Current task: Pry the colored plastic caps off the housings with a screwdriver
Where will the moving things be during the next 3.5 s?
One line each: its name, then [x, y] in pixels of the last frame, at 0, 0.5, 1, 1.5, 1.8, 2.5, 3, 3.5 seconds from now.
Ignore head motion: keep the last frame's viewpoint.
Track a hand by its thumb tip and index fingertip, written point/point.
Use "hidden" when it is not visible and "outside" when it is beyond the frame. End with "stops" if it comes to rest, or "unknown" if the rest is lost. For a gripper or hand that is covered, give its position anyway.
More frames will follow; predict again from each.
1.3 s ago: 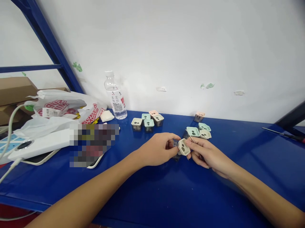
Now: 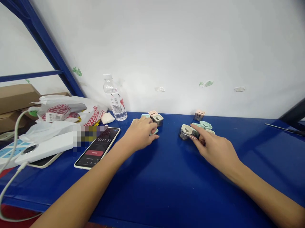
thin screwdriver: [193, 136] [192, 160] [190, 170] [192, 159] [190, 155] [189, 153] [190, 153] [191, 157]
mint green plastic cap: [153, 130] [175, 147] [174, 159] [171, 148] [173, 145] [173, 141] [174, 142] [178, 146]
smoky translucent housing: hidden [176, 153] [183, 162] [184, 154] [183, 154] [181, 153] stops
left hand: [157, 136]/[152, 134] [185, 157]/[173, 148] [186, 176]/[174, 155] [178, 168]/[172, 146] [178, 162]/[179, 145] [178, 155]/[179, 139] [179, 156]/[179, 139] [179, 158]/[182, 138]
right hand: [193, 138]/[191, 126] [179, 161]/[180, 143] [185, 167]/[181, 154] [183, 161]/[181, 149] [181, 162]/[180, 148] [190, 152]/[193, 164] [189, 153]/[193, 166] [190, 156]/[191, 170]

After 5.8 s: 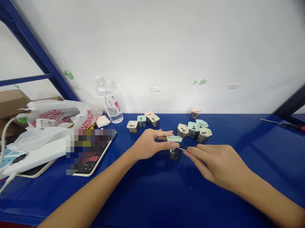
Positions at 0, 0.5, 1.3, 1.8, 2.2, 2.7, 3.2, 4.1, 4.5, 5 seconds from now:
right hand: [189, 153]/[191, 157] [188, 154]/[197, 162] [189, 149]/[191, 152] [191, 150]/[191, 149] [191, 151]/[190, 153] [189, 150]/[187, 156] [190, 149]/[194, 162] [188, 149]/[197, 163] [189, 149]/[190, 153] [190, 149]/[191, 154]

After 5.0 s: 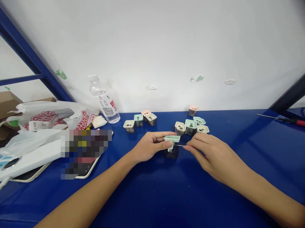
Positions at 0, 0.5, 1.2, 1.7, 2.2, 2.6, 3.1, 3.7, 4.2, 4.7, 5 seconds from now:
thin screwdriver: [183, 146] [183, 146] [184, 147] [184, 147] [184, 148] [184, 148] [190, 138] [198, 156] [189, 146] [197, 155] hidden
mint green plastic cap: [172, 139] [172, 139] [172, 139] [173, 140] [172, 138] [172, 136] [166, 132] [182, 154] [173, 143] [180, 152] [182, 155]
left hand: [175, 143]/[177, 134] [175, 144]/[177, 135] [175, 144]/[177, 134] [175, 145]/[177, 133] [175, 143]/[176, 133] [172, 141]/[173, 133] [164, 128]/[171, 124] [185, 157]/[187, 146] [175, 143]/[176, 135] [175, 147]/[181, 146] [178, 151]/[184, 149]
right hand: [187, 147]/[188, 152] [186, 147]/[188, 152] [186, 149]/[188, 151] [187, 148]/[186, 151] [188, 148]/[186, 152] [190, 149]/[186, 149] [195, 141]/[190, 143] [186, 158]/[182, 159] [190, 148]/[186, 154] [187, 165]/[182, 153] [183, 165]/[186, 156]

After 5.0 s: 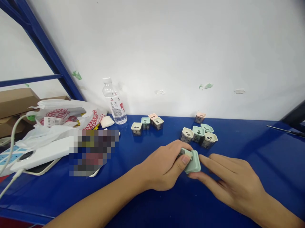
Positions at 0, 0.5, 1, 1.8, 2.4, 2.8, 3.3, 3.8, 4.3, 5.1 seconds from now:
thin screwdriver: hidden hidden hidden hidden [188, 148] [188, 149] [187, 150] [189, 156] [205, 159] [207, 145]
mint green plastic cap: [193, 161] [192, 163] [192, 165] [184, 153] [176, 141] [179, 138] [180, 138] [185, 145] [185, 141] [196, 144]
left hand: [189, 157]/[194, 156] [190, 159]/[193, 158] [186, 154]/[196, 159] [178, 148]/[191, 145] [171, 140]/[180, 136] [174, 138]/[178, 134] [176, 141]/[180, 131] [180, 150]/[186, 129] [182, 143]/[185, 132] [182, 142]/[175, 145]
right hand: [193, 172]/[196, 163] [192, 174]/[197, 167] [192, 174]/[196, 168] [188, 161]/[196, 158] [204, 155]/[190, 143] [204, 161]/[190, 144] [206, 164]/[191, 145] [206, 166]/[189, 156] [197, 156]/[195, 140] [198, 147]/[197, 146]

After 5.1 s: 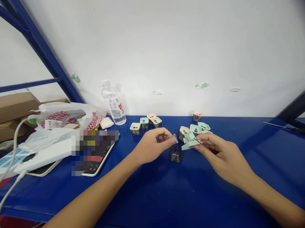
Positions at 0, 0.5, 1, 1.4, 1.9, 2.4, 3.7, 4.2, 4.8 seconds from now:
thin screwdriver: [202, 142] [196, 140] [194, 141] [196, 139] [190, 147] [193, 147] [188, 165] [190, 161] [191, 156]
mint green plastic cap: [191, 142] [185, 147] [183, 149] [185, 148] [179, 150] [185, 140] [188, 136] stops
smoky translucent housing: [176, 155] [176, 155] [176, 155] [176, 155] [177, 157] [182, 147] [187, 143] stops
beige plastic cap: [157, 120] [157, 120] [157, 120] [157, 120] [157, 120] [157, 122] [174, 163] [176, 159] [173, 154]
smoky translucent housing: [157, 125] [157, 125] [157, 125] [157, 125] [157, 125] [157, 127] [184, 165] [186, 163] [187, 157]
left hand: [178, 140]/[172, 143] [175, 151]/[174, 148] [173, 150]/[175, 147] [172, 147]/[176, 146] [171, 144]/[177, 142] [157, 131]/[156, 127] [182, 178]/[179, 164] [184, 174]/[181, 156] [179, 170]/[175, 148]
right hand: [194, 145]/[193, 144] [185, 142]/[186, 148] [182, 143]/[184, 147] [184, 142]/[185, 146] [181, 149]/[182, 143] [187, 146]/[183, 143] [183, 171]/[180, 163] [183, 168]/[179, 157] [184, 161]/[180, 152]

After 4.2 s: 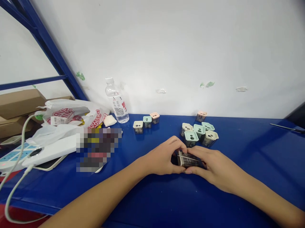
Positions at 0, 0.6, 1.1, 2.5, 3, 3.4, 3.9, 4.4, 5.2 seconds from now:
thin screwdriver: [194, 160] [196, 156] [193, 155] [195, 158] [194, 153] [194, 150] stops
beige plastic cap: [180, 158] [177, 153] [174, 141] [184, 145] [183, 142] [183, 141] [181, 139] [182, 141] [185, 142]
smoky translucent housing: [190, 162] [191, 157] [186, 157] [185, 159] stops
left hand: [187, 173]/[185, 155] [183, 169]/[179, 147] [176, 152]/[180, 137] [183, 159]/[191, 136] [185, 156]/[187, 136] [185, 155]/[186, 136] [182, 153]/[183, 134] [183, 155]/[185, 135] [187, 155]/[188, 138]
right hand: [186, 168]/[183, 156] [188, 161]/[183, 151] [184, 161]/[183, 151] [195, 156]/[201, 173] [200, 156]/[197, 165] [200, 152]/[203, 157] [200, 153]/[198, 151] [199, 154]/[196, 152] [205, 154]/[196, 154]

